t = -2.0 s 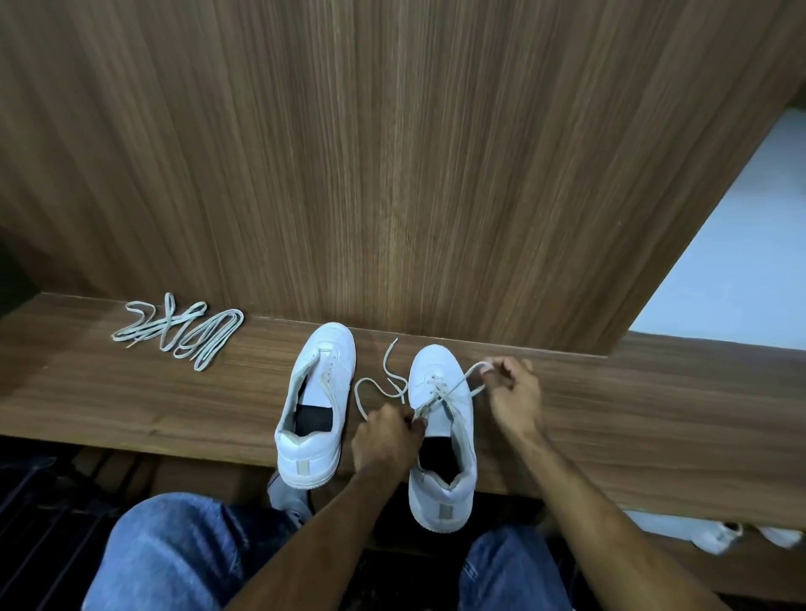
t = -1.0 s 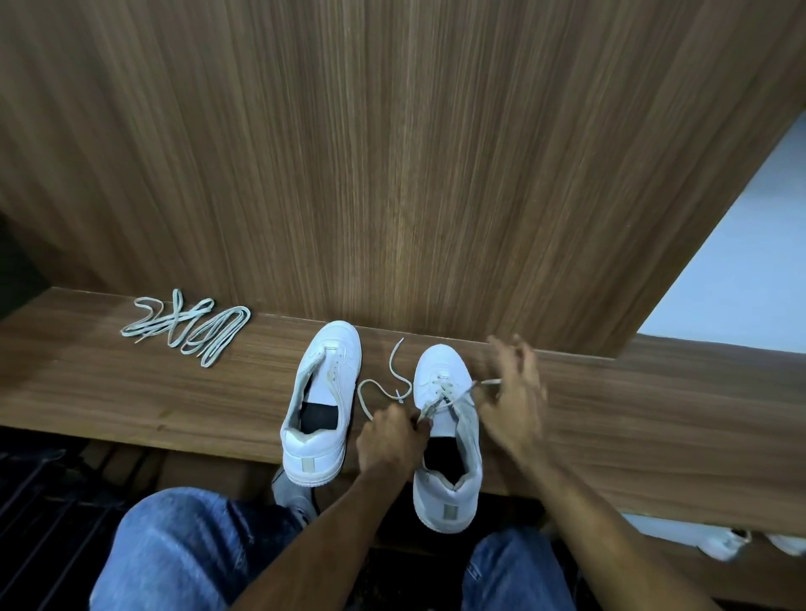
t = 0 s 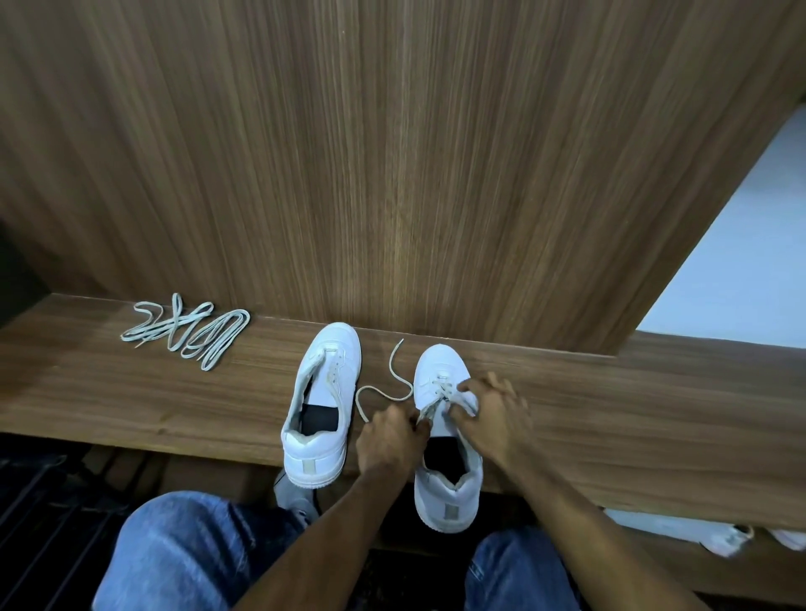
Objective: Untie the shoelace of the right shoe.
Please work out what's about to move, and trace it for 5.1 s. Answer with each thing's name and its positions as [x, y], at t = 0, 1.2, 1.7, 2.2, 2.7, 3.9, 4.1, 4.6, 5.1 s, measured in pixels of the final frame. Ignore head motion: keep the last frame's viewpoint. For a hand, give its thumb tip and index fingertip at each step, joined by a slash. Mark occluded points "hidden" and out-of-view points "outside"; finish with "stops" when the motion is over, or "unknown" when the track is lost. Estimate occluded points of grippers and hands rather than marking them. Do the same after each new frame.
white shoelace: [441, 394] [438, 388] [439, 390] [441, 392] [434, 375] [410, 392] [409, 378] [418, 387] [424, 390]
left hand: [425, 417]/[407, 421] [427, 376]/[427, 378] [447, 384]/[446, 382] [447, 379]/[442, 361] [393, 299]/[395, 303] [402, 306]/[390, 297] [447, 386]/[432, 382] [429, 402]/[415, 414] [422, 410]/[412, 409]
right hand: [452, 404]/[458, 385] [467, 414]/[466, 422] [466, 414]/[463, 421] [467, 414]/[465, 422] [467, 415]/[464, 422] [467, 414]/[467, 423] [466, 414]/[466, 424] [465, 410]/[456, 379] [479, 394]/[476, 384]

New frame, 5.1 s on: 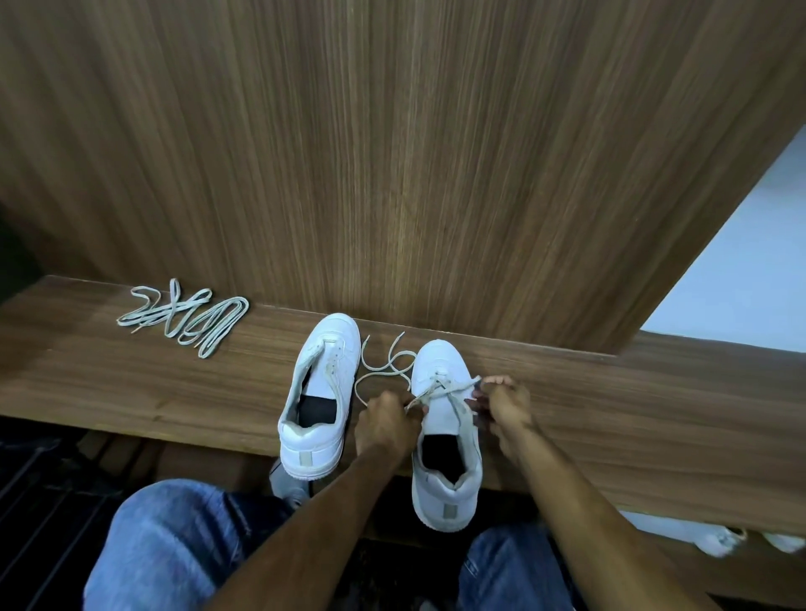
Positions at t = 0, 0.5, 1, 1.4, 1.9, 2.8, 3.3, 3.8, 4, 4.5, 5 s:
white shoelace: [424, 384] [420, 382] [415, 384] [453, 377] [435, 386] [434, 383] [438, 386] [432, 385] [432, 379] [431, 376] [436, 386]
left hand: [421, 404]/[412, 403] [419, 405]/[405, 406] [423, 405]/[404, 407] [421, 407]/[404, 409] [423, 405]/[404, 408] [408, 410]/[406, 426] [429, 401]/[443, 377] [402, 368]/[408, 368] [434, 380]/[440, 372] [394, 326]/[397, 328] [439, 371]/[433, 361]
right hand: [480, 390]/[478, 380] [448, 374]/[441, 377] [436, 398]/[435, 383] [532, 318]/[526, 311] [438, 393]/[437, 388] [469, 410]/[465, 412] [468, 412]/[469, 428] stops

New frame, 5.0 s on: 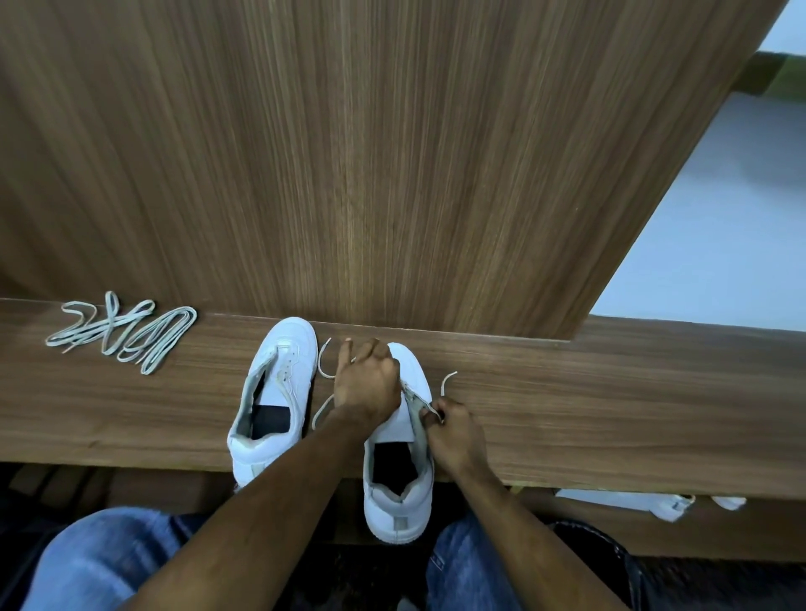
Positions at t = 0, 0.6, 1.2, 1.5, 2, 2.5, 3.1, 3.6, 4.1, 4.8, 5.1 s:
white shoelace: [393, 384] [388, 386] [360, 379] [365, 367] [369, 375] [374, 377] [381, 372] [358, 369] [387, 376] [432, 387] [401, 382]
left hand: [394, 369]/[390, 359] [402, 385]/[398, 375] [327, 286]/[337, 284] [394, 379]/[377, 378] [377, 401]/[363, 406] [376, 402]/[360, 400] [371, 403]/[350, 403] [371, 405]/[352, 406] stops
right hand: [428, 409]/[427, 422] [427, 409]/[428, 425] [426, 410]/[426, 421] [426, 410]/[428, 426] [412, 409]/[400, 372] [428, 372]/[426, 369] [450, 327]/[441, 332] [385, 394]/[382, 388] [418, 353]/[420, 331] [470, 297]/[465, 295] [421, 394]/[420, 393]

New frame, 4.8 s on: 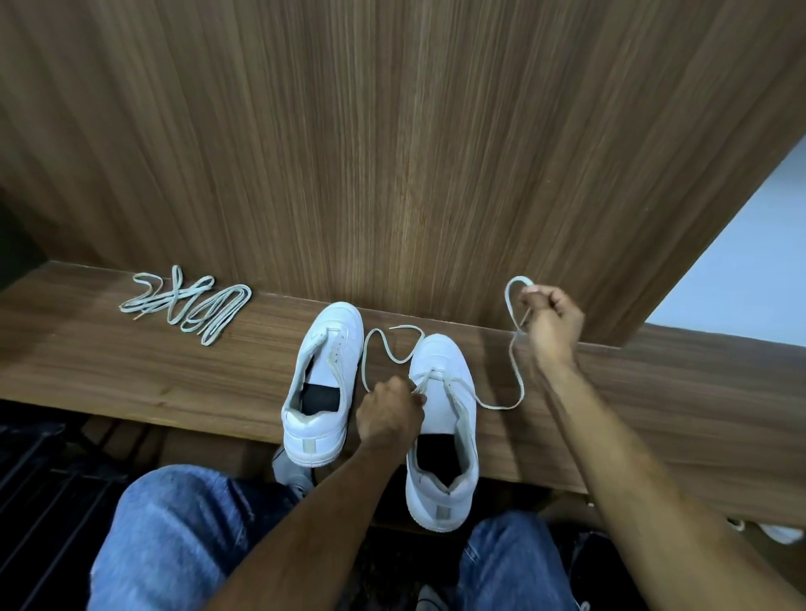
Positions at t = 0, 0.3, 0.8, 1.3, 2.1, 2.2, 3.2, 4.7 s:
white shoelace: [481, 382] [446, 374] [449, 370] [470, 361] [472, 350] [490, 327] [442, 376] [577, 361]
left hand: [421, 393]/[400, 392] [422, 393]/[402, 393] [424, 393]/[405, 390] [425, 394]/[412, 391] [424, 394]/[404, 392] [426, 394]/[408, 391] [427, 395]/[413, 392] [591, 353]/[602, 373]
right hand: [527, 294]/[524, 292] [465, 388]/[464, 386] [466, 357]/[461, 355] [471, 332]/[465, 327] [483, 324]/[481, 333] [512, 284]/[508, 287] [457, 384]/[461, 394] [627, 377]/[615, 367]

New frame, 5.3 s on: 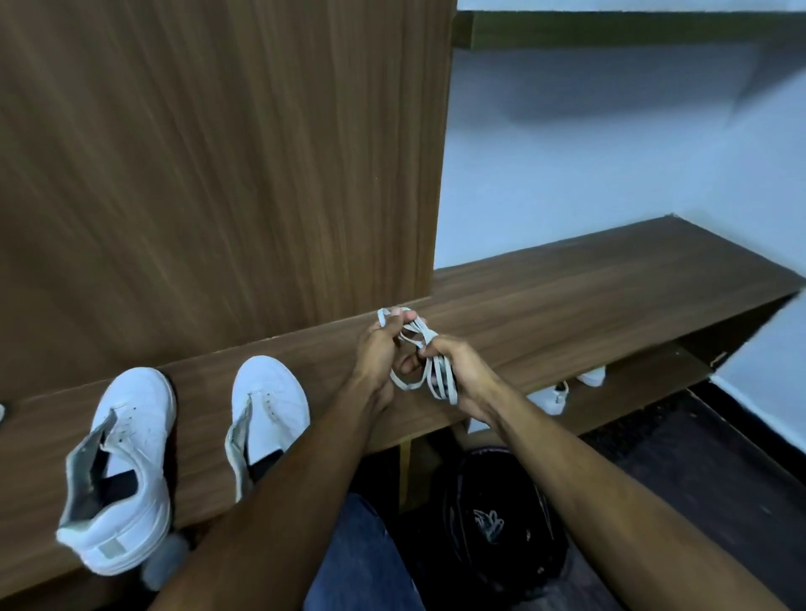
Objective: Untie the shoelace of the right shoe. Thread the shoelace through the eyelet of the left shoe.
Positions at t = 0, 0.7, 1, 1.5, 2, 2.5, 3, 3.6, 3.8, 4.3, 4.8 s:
white sneaker: [271, 447] [271, 447] [271, 447] [271, 447] [273, 452] [263, 408] [258, 404] [258, 404] [258, 404] [293, 399] [299, 397]
white sneaker: [120, 469] [120, 469] [120, 469] [120, 469] [138, 464] [138, 456] [139, 459] [127, 467] [116, 478] stops
white shoelace: [422, 353] [510, 478] [492, 524] [492, 524] hidden hidden hidden hidden hidden hidden hidden
white shoelace: outside outside outside outside outside outside outside [46, 448] [74, 440] [152, 349] [217, 423]
left hand: [402, 311]/[417, 319] [523, 478]/[510, 474] [503, 438]/[504, 440] [370, 357]/[376, 353] [182, 475]/[177, 448] [165, 452]/[174, 437] outside [37, 479]/[38, 467] [47, 476]/[58, 457] [124, 375]/[128, 364] [157, 335]/[168, 336]
right hand: [421, 355]/[402, 354] [538, 471]/[530, 472] [536, 459]/[530, 465] [398, 386]/[389, 390] [238, 533]/[220, 444] [204, 446]/[210, 400] [36, 460]/[67, 417] [72, 473]/[92, 440] [81, 477]/[92, 427] [264, 443]/[270, 417] [196, 353]/[190, 326]

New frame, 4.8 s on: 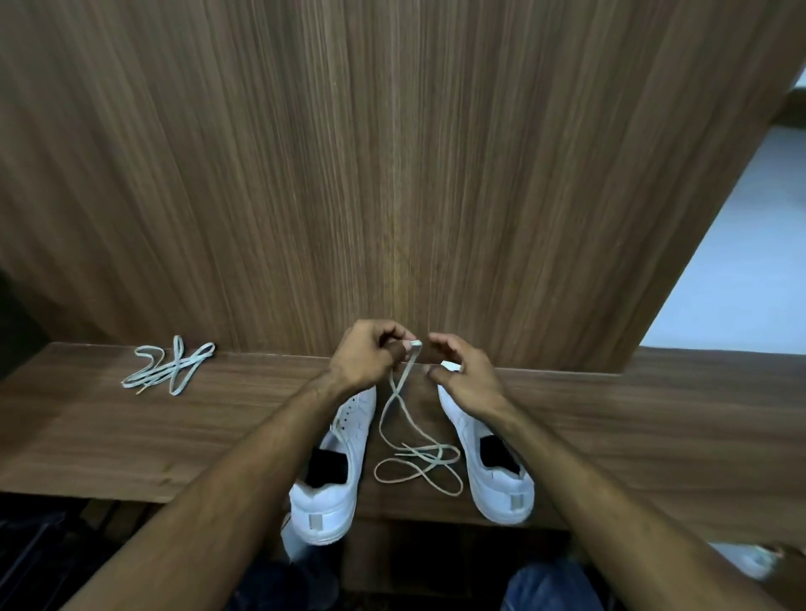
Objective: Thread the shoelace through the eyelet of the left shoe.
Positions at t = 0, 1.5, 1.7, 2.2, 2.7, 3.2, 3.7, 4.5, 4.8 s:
white sneaker: [334, 454] [334, 454] [334, 454] [334, 454] [334, 454] [334, 454] [346, 466] stops
white shoelace: [413, 435] [416, 422] [418, 416] [425, 419] [428, 422] [418, 443] [424, 452] [439, 447] [440, 442]
left hand: [403, 344]/[412, 347] [385, 365]/[388, 374] [367, 366]/[365, 380] [362, 371]/[362, 384] [350, 391]/[351, 402] [356, 393]/[358, 393] [331, 422]/[353, 410] [367, 421]/[366, 415] [363, 421]/[364, 414]
right hand: [424, 368]/[422, 342] [394, 375]/[397, 367] [427, 361]/[420, 365] [449, 379]/[446, 356] [448, 393]/[446, 404] [388, 395]/[376, 396] [386, 405]/[380, 409] [384, 406]/[379, 409] [378, 408]/[373, 413]

